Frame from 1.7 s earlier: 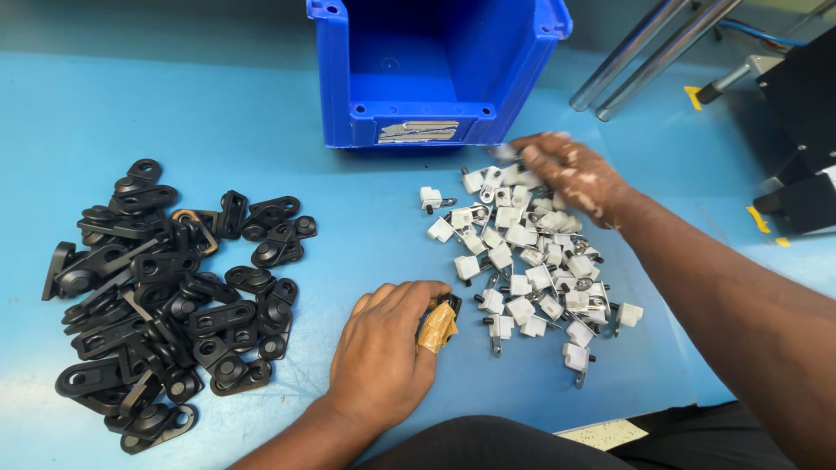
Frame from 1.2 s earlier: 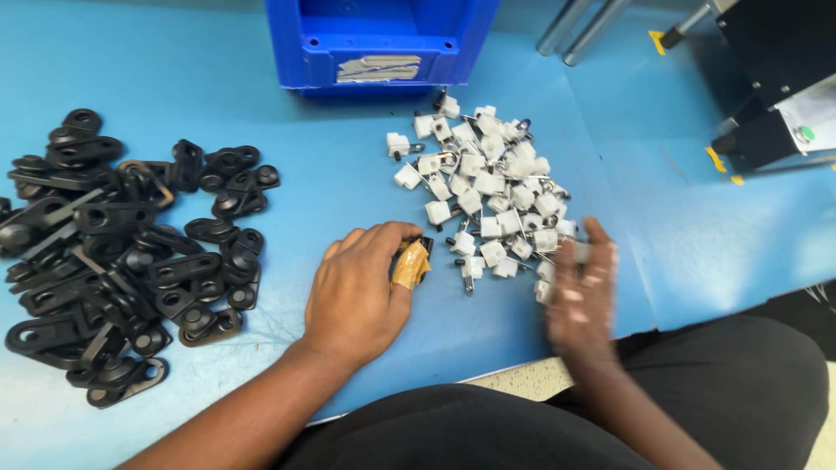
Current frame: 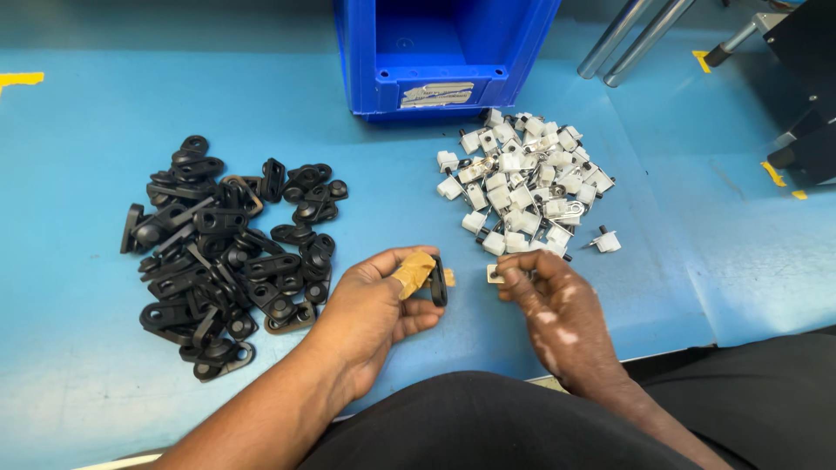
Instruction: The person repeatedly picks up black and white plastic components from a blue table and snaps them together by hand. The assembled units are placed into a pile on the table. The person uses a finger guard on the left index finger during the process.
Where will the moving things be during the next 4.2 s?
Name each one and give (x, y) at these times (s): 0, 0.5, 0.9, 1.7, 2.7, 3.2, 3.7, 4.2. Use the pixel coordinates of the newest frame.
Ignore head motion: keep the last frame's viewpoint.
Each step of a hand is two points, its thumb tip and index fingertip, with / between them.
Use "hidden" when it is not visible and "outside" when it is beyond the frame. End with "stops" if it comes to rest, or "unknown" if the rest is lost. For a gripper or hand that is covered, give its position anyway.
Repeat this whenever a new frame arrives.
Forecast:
black oblong plastic piece: (438, 279) (470, 222) (466, 180) (519, 193) (525, 170) (503, 137) (512, 183) (477, 219)
white block with metal bracket: (496, 274) (494, 199) (507, 184) (550, 149) (577, 158) (568, 147) (502, 212) (490, 234)
left hand: (408, 282)/(437, 260) (436, 220)/(460, 218) (451, 184)/(471, 196) (497, 174)/(503, 143) (502, 149)/(502, 95) (455, 162)/(451, 95) (467, 177)/(489, 106) (422, 197)/(441, 191)
right hand: (500, 280)/(500, 279) (488, 232)/(491, 189) (501, 208)/(496, 176) (528, 177)/(556, 134) (517, 190)/(534, 142) (509, 162)/(535, 129) (470, 241)/(529, 179) (472, 258)/(512, 203)

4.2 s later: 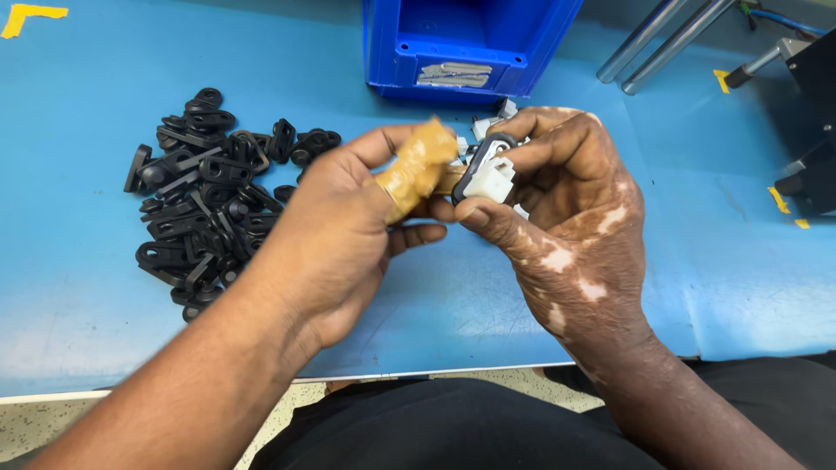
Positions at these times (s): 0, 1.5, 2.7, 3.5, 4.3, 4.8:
black oblong plastic piece: (478, 162) hidden (426, 243) stops
white block with metal bracket: (490, 179) hidden (417, 258) stops
black oblong plastic piece: hidden (455, 202) (484, 136) (508, 127) (536, 112) (559, 119)
white block with metal bracket: hidden (497, 170) (520, 123) (568, 124) (529, 149) (549, 152)
left hand: (427, 155)/(447, 155) (419, 197)/(447, 204) (460, 131)/(486, 74) (487, 116)/(484, 54) (459, 157)/(488, 71) (505, 137)/(508, 76)
right hand: (469, 213)/(515, 166) (495, 183)/(499, 153) (504, 143)/(553, 107) (517, 117)/(534, 98) (477, 178)/(568, 114) (510, 188)/(590, 128)

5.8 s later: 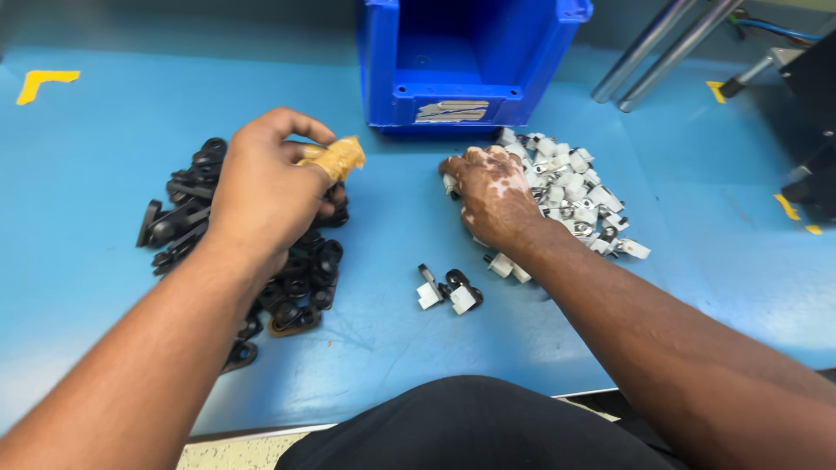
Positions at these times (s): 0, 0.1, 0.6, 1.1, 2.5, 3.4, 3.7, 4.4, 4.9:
black oblong plastic piece: hidden (329, 196) (449, 197) (462, 152) (578, 162) (574, 169) (635, 123) (602, 157) (591, 156)
white block with metal bracket: (449, 184) (445, 195) (493, 160) (512, 166) (611, 120) (670, 91) (718, 100) (710, 142) (704, 159)
left hand: (324, 170)/(326, 145) (306, 183)/(318, 161) (413, 196)/(445, 170) (423, 171)/(463, 181) (536, 162)/(563, 101) (560, 140)/(565, 69) (552, 157)/(607, 45) (586, 141)/(616, 70) (551, 165)/(575, 93)
right hand: (466, 191)/(445, 164) (455, 201)/(433, 177) (487, 182)/(497, 146) (508, 190)/(514, 142) (612, 149)/(627, 108) (628, 128)/(683, 85) (679, 138)/(756, 106) (624, 160)/(689, 137) (641, 165)/(650, 157)

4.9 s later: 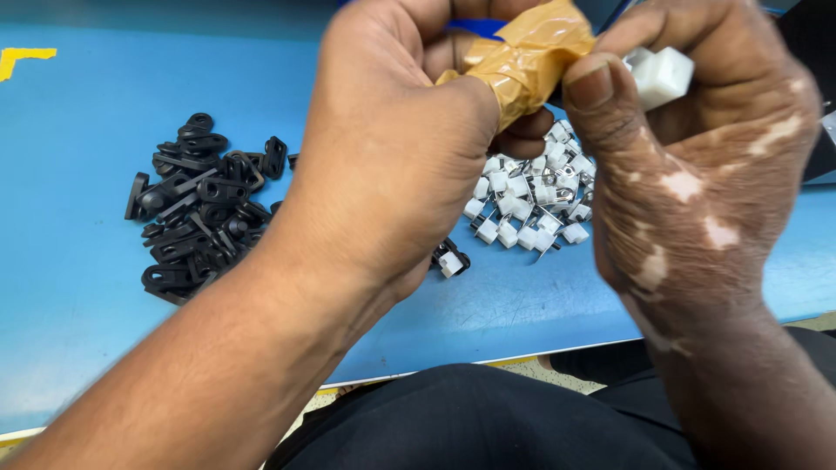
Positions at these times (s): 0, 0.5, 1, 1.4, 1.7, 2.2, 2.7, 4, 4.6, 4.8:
black oblong plastic piece: (562, 91) (535, 70) (547, 85) (541, 86) (539, 107) (446, 302) (441, 295) stops
white block with metal bracket: (660, 77) (588, 103) (531, 140) (541, 124) (548, 123) (431, 307) stops
black oblong plastic piece: hidden hidden hidden hidden hidden hidden (323, 135) (517, 175) (518, 168) (518, 167)
white block with metal bracket: hidden hidden hidden hidden hidden (455, 187) (445, 190) (572, 138) (583, 131) (579, 132)
left hand: (520, 84)/(540, 14) (488, 88)/outside (498, 124)/(509, 46) (471, 146)/(495, 58) (486, 83)/(520, 85) (344, 153)/(336, 123) (293, 117)/(312, 108) (466, 173)/(511, 147) (470, 157)/(513, 147) (472, 160)/(520, 145)
right hand: (598, 73)/(609, 73) (552, 135)/(580, 86) (477, 164)/(564, 91) (498, 168)/(581, 112) (514, 163)/(586, 111) (422, 330)/(423, 292) (443, 201)/(445, 179) (570, 149)/(554, 134) (572, 153)/(576, 129) (569, 156)/(570, 132)

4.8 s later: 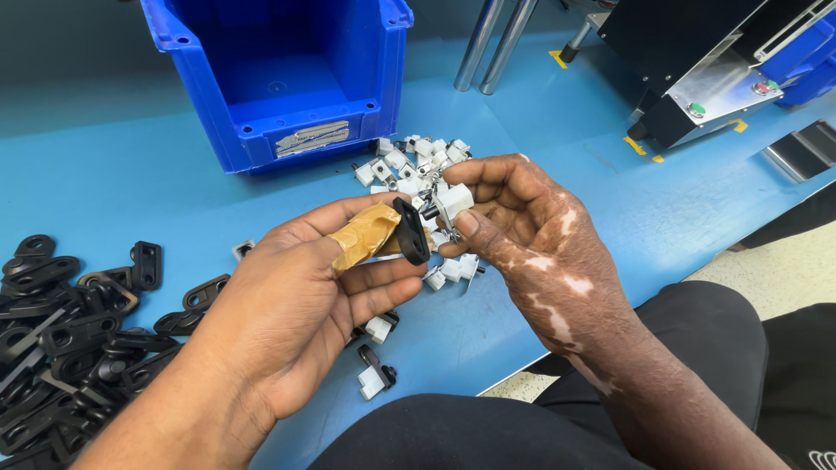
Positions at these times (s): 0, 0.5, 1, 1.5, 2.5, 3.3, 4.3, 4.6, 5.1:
black oblong plastic piece: (411, 231) (429, 225) (419, 235) (420, 241) (420, 240) (458, 246) (459, 171) (435, 146) (433, 193)
white block with metal bracket: (455, 201) (462, 201) (456, 205) (459, 209) (454, 225) (513, 176) (523, 167) (489, 176) (424, 260)
left hand: (362, 238)/(408, 207) (374, 240)/(423, 194) (362, 238)/(410, 207) (358, 250)/(402, 207) (395, 218)/(429, 206) (450, 182)/(451, 143) (428, 170)/(419, 89) (419, 165)/(402, 86) (418, 192)/(414, 127)
right hand: (455, 218)/(452, 185) (461, 216)/(458, 188) (452, 220)/(453, 189) (455, 226)/(454, 193) (465, 236)/(460, 190) (481, 202)/(539, 137) (490, 171)/(497, 147) (464, 189)/(481, 145) (404, 262)/(463, 191)

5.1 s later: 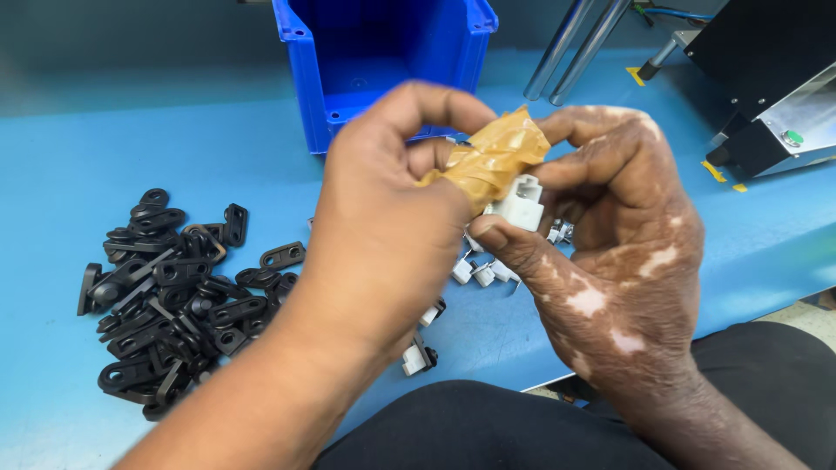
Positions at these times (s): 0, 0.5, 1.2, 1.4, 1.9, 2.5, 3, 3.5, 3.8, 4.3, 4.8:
black oblong plastic piece: (537, 149) (534, 191) (517, 215) (475, 328) (457, 330) stops
white block with metal bracket: (520, 205) (532, 226) (526, 227) (464, 334) (448, 339) stops
black oblong plastic piece: (325, 224) (325, 224) (325, 224) (325, 224) (355, 204) (446, 232) (442, 196) (469, 201) (484, 160) (490, 213) (522, 166)
white block with metal bracket: hidden hidden hidden (448, 226) (446, 224) (494, 203) (480, 188) (494, 179) (512, 149) (531, 163) (587, 158)
left hand: (496, 174)/(500, 117) (477, 199)/(513, 115) (445, 221)/(453, 182) (296, 211)/(307, 185) (343, 227)/(339, 186) (407, 225)/(433, 209) (405, 211)/(439, 211) (440, 194)/(461, 184) (477, 190)/(492, 128) (490, 185)/(502, 122) (467, 183)/(490, 106)
right hand: (481, 230)/(543, 172) (493, 258)/(575, 200) (512, 260)/(552, 219) (438, 351)/(455, 312) (439, 244)/(449, 211) (493, 213)/(504, 189) (485, 217)/(491, 172) (507, 207)/(495, 171) (508, 171)/(516, 145) (504, 196)/(549, 153) (553, 184)/(567, 157)

